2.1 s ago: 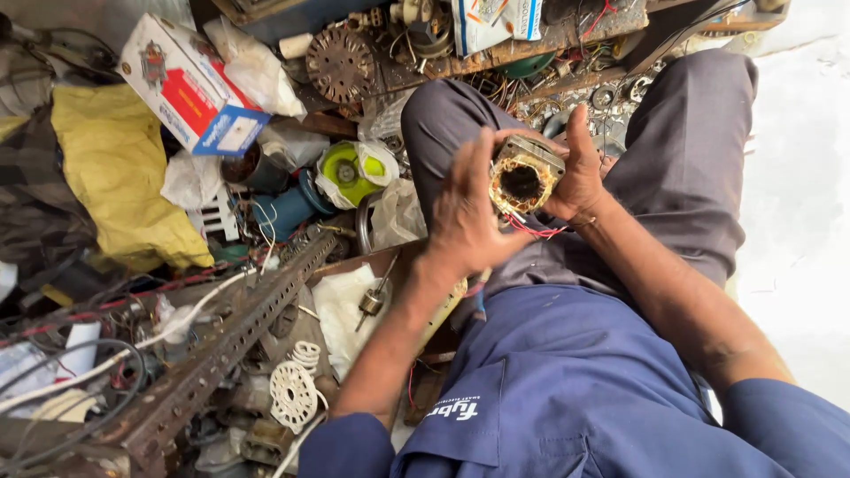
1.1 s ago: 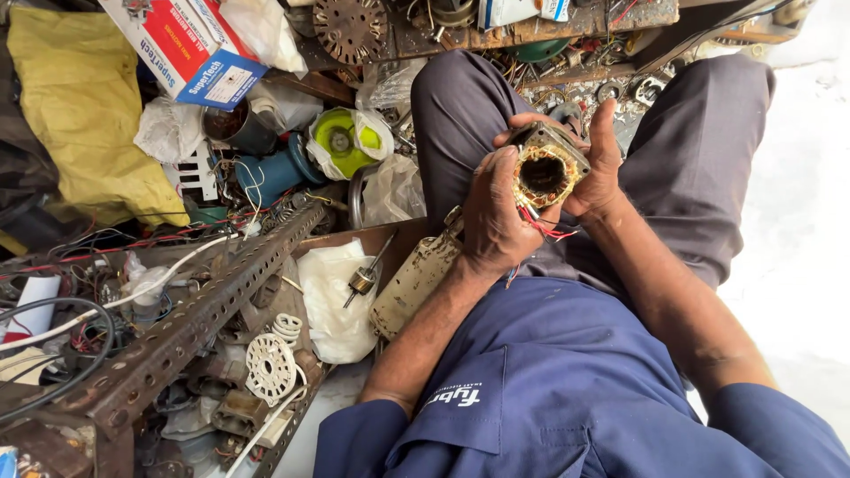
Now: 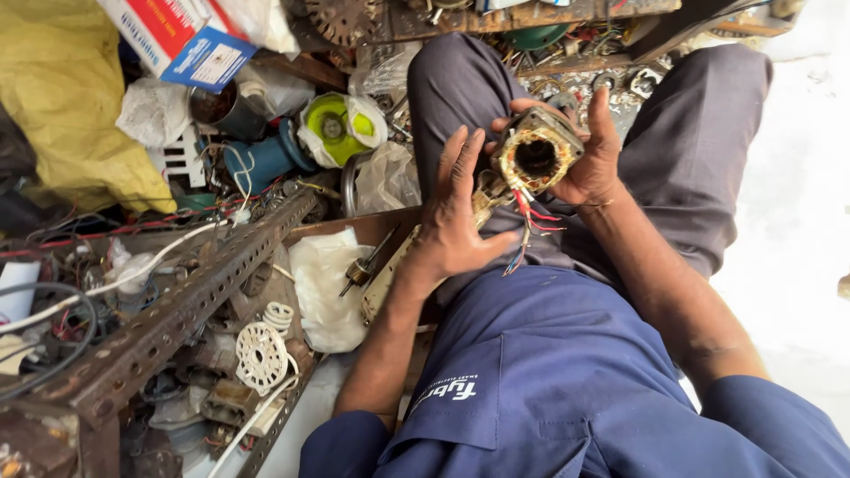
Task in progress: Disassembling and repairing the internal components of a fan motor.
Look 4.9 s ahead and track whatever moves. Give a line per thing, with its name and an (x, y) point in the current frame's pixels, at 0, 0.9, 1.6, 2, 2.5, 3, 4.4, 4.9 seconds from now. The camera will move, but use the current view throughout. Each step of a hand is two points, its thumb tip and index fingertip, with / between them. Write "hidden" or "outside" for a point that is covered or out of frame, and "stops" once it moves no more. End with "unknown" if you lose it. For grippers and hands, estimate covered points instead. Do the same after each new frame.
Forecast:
fan motor stator housing with cream arm and wires: (538, 151) (546, 136) (546, 153) (546, 155) (542, 157) (547, 157) stops
metal rotor with shaft: (359, 271) (356, 265) (364, 238) (508, 191) hidden hidden hidden hidden
left hand: (517, 235)/(464, 135) (365, 282)/(347, 255) (378, 252)/(354, 210) (504, 214)/(506, 167) (514, 196)/(525, 163) (522, 182)/(530, 176) (550, 176)/(546, 174) (531, 176)/(542, 177)
right hand: (611, 91)/(516, 107) (623, 89)/(535, 112) (612, 99)/(527, 108) (609, 107)/(522, 114) (600, 108)/(518, 118) (596, 109)/(518, 119) (572, 114)/(525, 119) (570, 115)/(527, 117)

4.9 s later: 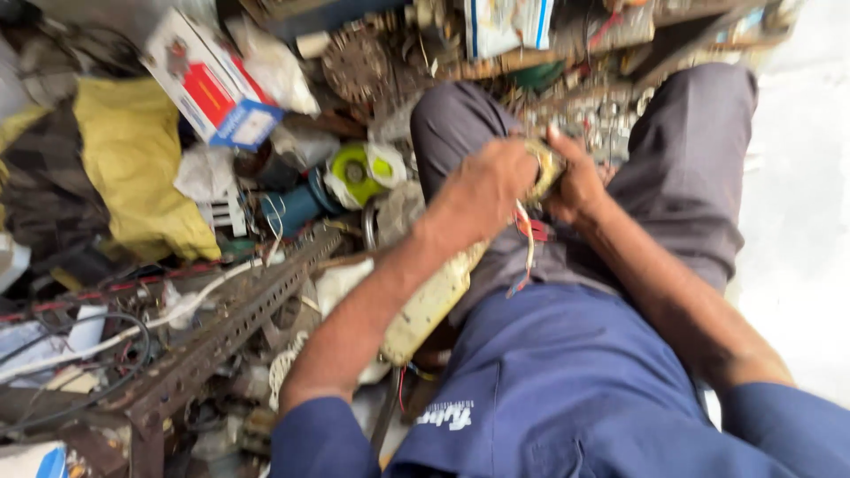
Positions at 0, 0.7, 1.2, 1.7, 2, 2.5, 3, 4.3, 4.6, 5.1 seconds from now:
fan motor stator housing with cream arm and wires: (542, 169) (543, 178) (551, 176) (550, 179) (551, 181) (551, 166) (538, 174) (524, 163) stops
left hand: (514, 183)/(523, 183) (518, 170)/(532, 157) (528, 177)/(541, 166) (530, 176)/(546, 161) (530, 178)/(542, 167) (527, 177)/(537, 165) (506, 218)/(542, 146) (512, 194)/(493, 127) (516, 193)/(489, 130) (514, 189)/(494, 144)
right hand: (552, 127)/(516, 135) (549, 140)/(523, 146) (555, 131)/(527, 145) (556, 137)/(529, 144) (554, 139)/(530, 146) (547, 130)/(514, 135) (553, 137)/(525, 136) (533, 186)/(526, 125) (531, 179)/(528, 123) (529, 174)/(526, 126)

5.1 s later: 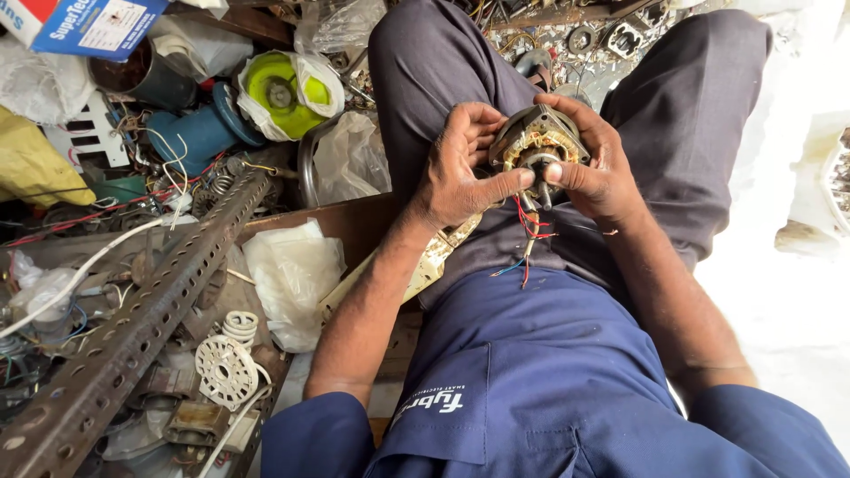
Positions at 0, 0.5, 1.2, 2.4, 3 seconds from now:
metal rotor with shaft: (541, 166) (521, 153) (521, 158) (529, 153) (531, 156)
left hand: (526, 182)/(496, 115) (504, 141)/(505, 100) (512, 188)/(485, 90) (510, 176)/(535, 129) (530, 184)/(525, 162)
right hand: (552, 171)/(540, 98) (550, 154)/(533, 91) (534, 176)/(535, 90) (556, 115)/(529, 97) (508, 209)/(532, 95)

